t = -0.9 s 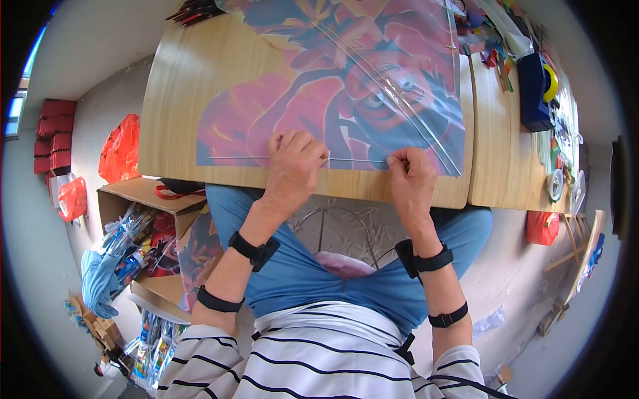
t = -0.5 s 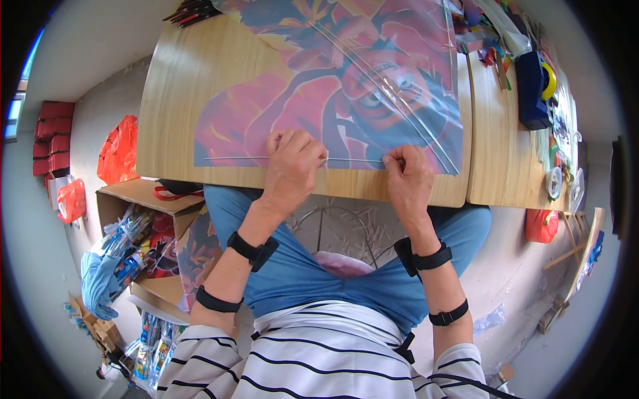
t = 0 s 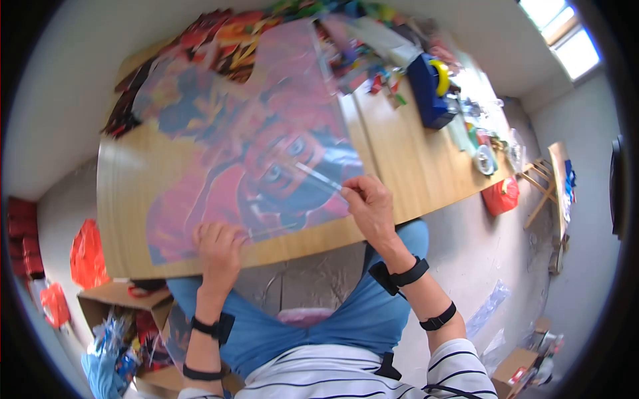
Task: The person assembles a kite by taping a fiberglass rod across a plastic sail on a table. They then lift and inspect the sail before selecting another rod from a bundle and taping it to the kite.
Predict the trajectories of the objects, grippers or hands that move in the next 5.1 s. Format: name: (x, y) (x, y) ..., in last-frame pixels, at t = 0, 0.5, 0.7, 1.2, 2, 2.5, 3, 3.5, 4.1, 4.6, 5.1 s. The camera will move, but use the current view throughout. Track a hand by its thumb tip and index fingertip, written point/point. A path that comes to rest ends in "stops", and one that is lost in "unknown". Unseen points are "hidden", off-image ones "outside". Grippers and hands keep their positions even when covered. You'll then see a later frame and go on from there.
thin white fiberglass rod: hidden hidden hidden hidden hidden hidden (463, 154) (439, 210) (385, 188) (367, 201) (411, 197)
thin white fiberglass rod: hidden hidden hidden hidden hidden hidden (465, 154) (442, 205) (429, 156) hidden hidden
left hand: (241, 238)/(239, 235) (276, 257)/(276, 254) (293, 258)/(293, 253) (297, 257)/(299, 253) (305, 257)/(307, 253) (310, 258)/(312, 252) (344, 257)/(342, 250) (439, 227)/(439, 224) (384, 185)/(384, 189) (370, 204)/(369, 207) (413, 189)/(411, 192)
right hand: (347, 187)/(349, 184) (446, 118)/(446, 120) (433, 136)/(434, 139) (442, 144)/(441, 144) (461, 148)/(461, 147) (457, 141)/(456, 140) (471, 192)/(470, 196) (454, 284)/(453, 283) (433, 205)/(431, 210) (449, 104)/(449, 105) (462, 107)/(461, 111)

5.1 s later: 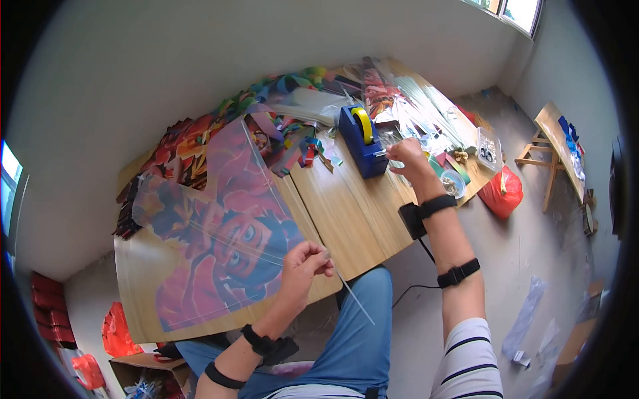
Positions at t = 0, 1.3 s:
thin white fiberglass rod: (326, 259) (365, 199)
strip of clear tape: (381, 152) (422, 238)
left hand: (325, 253)/(325, 255) (388, 162)/(384, 165)
right hand: (385, 146)/(388, 149) (452, 313)/(453, 310)

